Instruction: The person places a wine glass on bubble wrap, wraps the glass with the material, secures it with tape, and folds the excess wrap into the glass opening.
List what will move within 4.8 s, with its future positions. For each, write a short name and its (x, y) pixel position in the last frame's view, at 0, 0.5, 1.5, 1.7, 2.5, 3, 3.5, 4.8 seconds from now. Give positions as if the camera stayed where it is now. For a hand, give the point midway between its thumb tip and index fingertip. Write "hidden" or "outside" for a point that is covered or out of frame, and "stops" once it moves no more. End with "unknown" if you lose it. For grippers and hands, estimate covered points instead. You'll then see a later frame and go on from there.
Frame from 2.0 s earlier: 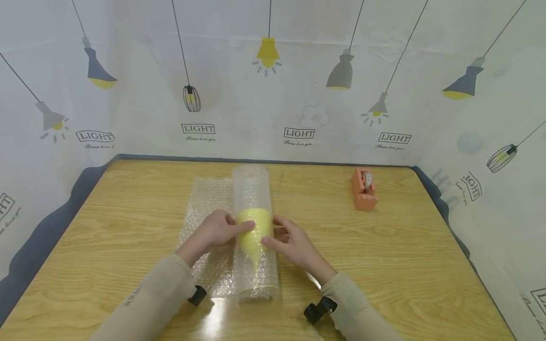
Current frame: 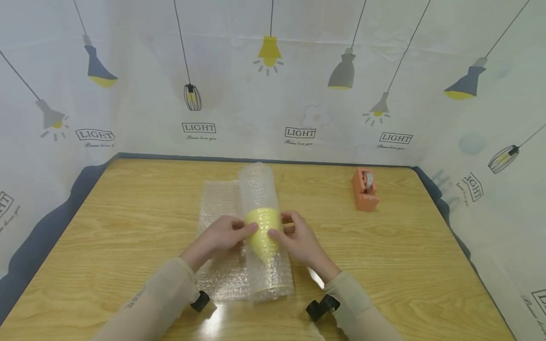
yellow wine glass: (264, 237) (265, 237) (261, 238) (260, 238) (255, 239) (257, 238) (256, 238) (248, 238)
left hand: (255, 229) (253, 220) (253, 221) (252, 225) (248, 225) (251, 225) (249, 221) (236, 223)
right hand: (275, 220) (276, 220) (267, 222) (265, 222) (267, 223) (268, 224) (267, 225) (263, 223)

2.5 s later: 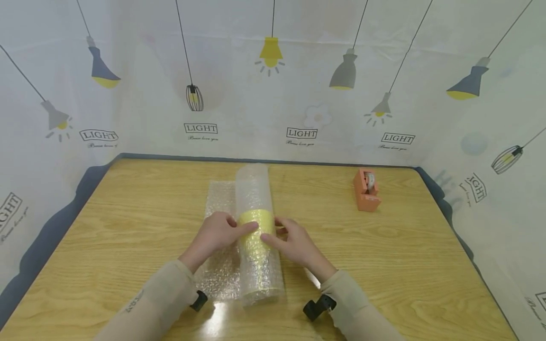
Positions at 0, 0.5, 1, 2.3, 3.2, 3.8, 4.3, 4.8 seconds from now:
clear bubble wrap sheet: (247, 238) (247, 237) (246, 237) (241, 237) (253, 237) stops
left hand: (250, 225) (252, 225) (250, 221) (238, 223) (250, 227) (253, 224) (249, 225) (244, 225)

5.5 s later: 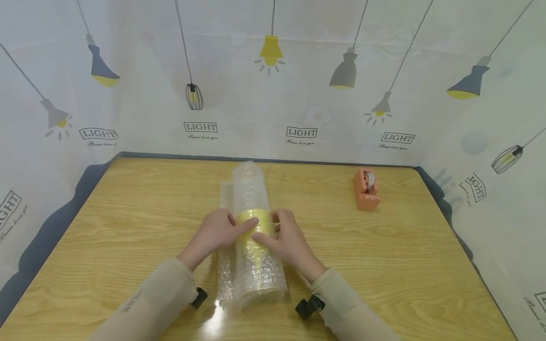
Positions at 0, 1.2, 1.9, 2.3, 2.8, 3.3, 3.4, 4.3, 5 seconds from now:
right hand: (263, 223) (264, 225) (264, 224) (269, 221) (275, 221) (271, 220) (270, 220) (265, 221) (260, 221)

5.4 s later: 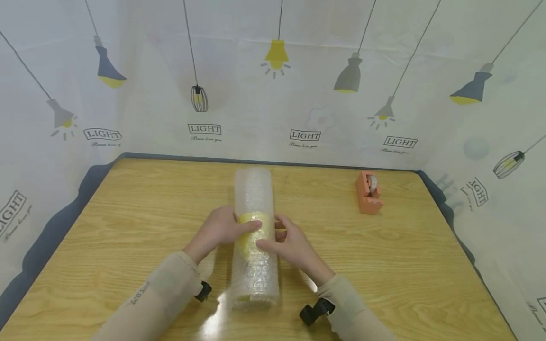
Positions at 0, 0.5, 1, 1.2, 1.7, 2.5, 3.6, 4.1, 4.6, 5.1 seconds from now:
yellow wine glass: (254, 241) (259, 241) (266, 243) (267, 243) (267, 243) (266, 241) (264, 240) (260, 240) (258, 239) (254, 239)
clear bubble wrap sheet: (254, 239) (259, 240) (266, 241) (267, 241) (267, 240) (266, 239) (264, 236) (260, 236) (258, 235) (254, 235)
right hand: (264, 223) (267, 224) (276, 223) (277, 223) (281, 225) (279, 224) (269, 222) (264, 221) (263, 220) (268, 224)

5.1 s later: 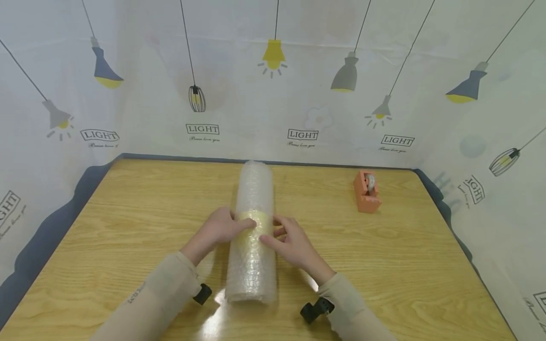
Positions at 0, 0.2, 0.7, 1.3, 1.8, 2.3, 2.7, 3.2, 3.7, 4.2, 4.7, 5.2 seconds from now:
yellow wine glass: (253, 239) (254, 239) (257, 239) (264, 240) (261, 240) (259, 240) (256, 240) stops
clear bubble wrap sheet: (253, 235) (254, 235) (257, 235) (264, 236) (261, 237) (259, 236) (255, 236) (252, 236) stops
left hand: (248, 223) (249, 224) (249, 221) (255, 225) (247, 214) (260, 214) (264, 221) (262, 225) stops
right hand: (266, 223) (268, 223) (275, 224) (280, 223) (274, 223) (268, 222) (263, 223) (259, 222) (265, 222) (300, 218) (345, 200) (366, 195)

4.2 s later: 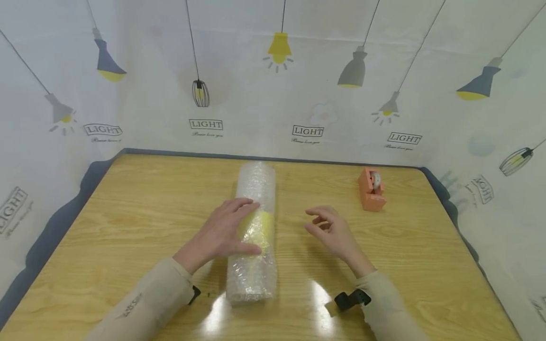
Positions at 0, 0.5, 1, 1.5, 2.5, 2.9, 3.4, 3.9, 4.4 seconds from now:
right hand: (304, 216) (350, 199) (372, 194) (372, 194) (369, 195) (371, 189) (373, 187) (374, 188) (378, 190)

